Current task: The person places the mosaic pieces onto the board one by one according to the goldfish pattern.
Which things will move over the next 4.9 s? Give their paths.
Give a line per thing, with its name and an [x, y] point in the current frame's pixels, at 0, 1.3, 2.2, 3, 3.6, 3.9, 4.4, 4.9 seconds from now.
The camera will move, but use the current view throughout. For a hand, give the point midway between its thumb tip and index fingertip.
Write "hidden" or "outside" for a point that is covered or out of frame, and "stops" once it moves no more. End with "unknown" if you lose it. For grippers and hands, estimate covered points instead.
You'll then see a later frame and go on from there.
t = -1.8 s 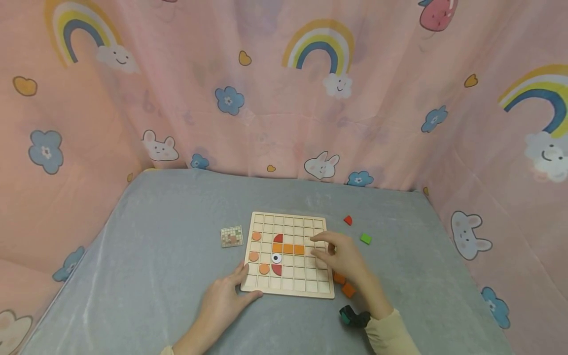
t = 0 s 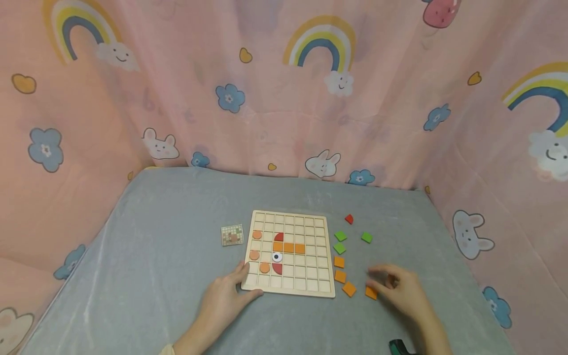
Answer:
orange square tile: [371, 293] [372, 292] [369, 283] [359, 271] [341, 259] [337, 254] [321, 246] [304, 245]
right hand: [373, 276] [375, 290] [374, 286] [365, 274] [349, 260] [343, 254] [327, 248] [312, 251]

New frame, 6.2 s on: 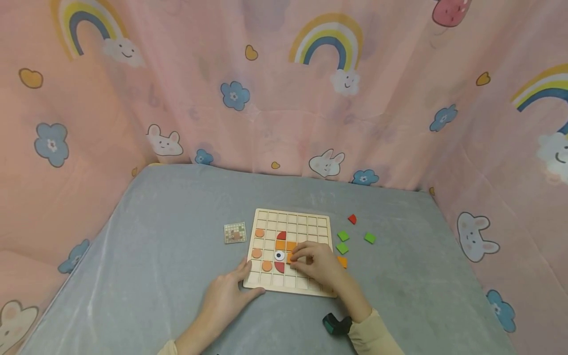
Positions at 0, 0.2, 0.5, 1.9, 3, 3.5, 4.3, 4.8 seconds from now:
right hand: [298, 263] [298, 264] [297, 263] [296, 261] [338, 250] [362, 281] [361, 292] [357, 292]

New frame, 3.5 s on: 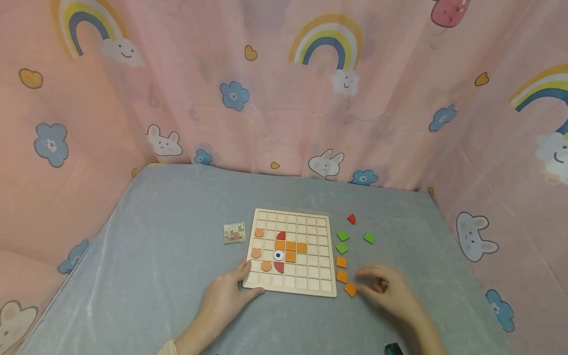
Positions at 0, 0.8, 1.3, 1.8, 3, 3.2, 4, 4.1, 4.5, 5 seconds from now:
orange square tile: [351, 290] [351, 290] [351, 292] [350, 292] [298, 260] [290, 265] stops
right hand: [361, 281] [360, 292] [356, 292] [357, 293] [306, 264] [298, 269] stops

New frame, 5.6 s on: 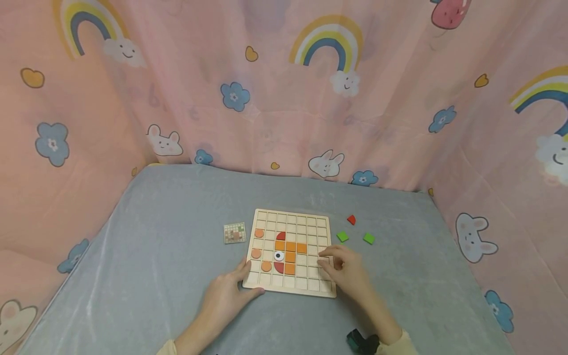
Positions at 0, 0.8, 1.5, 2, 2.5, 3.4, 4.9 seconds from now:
orange square tile: [341, 262] [341, 262] [341, 262] [340, 262] [342, 259] [312, 249] [301, 258]
right hand: [326, 258] [355, 261] [348, 265] [348, 265] [350, 261] [323, 253] [309, 262]

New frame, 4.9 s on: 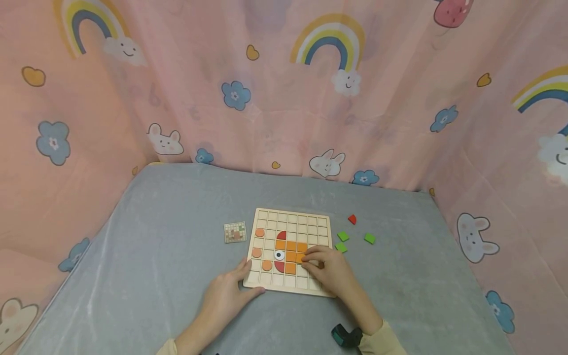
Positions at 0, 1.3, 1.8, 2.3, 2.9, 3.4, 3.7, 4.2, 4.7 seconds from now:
right hand: [310, 262] [309, 261] [307, 260] [307, 261] [311, 260] [330, 257] [353, 260] [354, 274] [351, 277]

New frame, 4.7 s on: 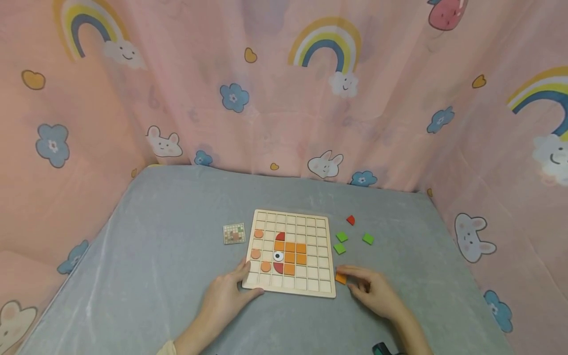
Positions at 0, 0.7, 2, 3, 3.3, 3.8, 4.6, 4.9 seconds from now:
orange square tile: [341, 278] [341, 282] [344, 272] [320, 254] [311, 256] [300, 265] stops
right hand: [349, 278] [348, 280] [353, 275] [331, 258] [322, 260] [311, 268] [311, 272] [311, 273]

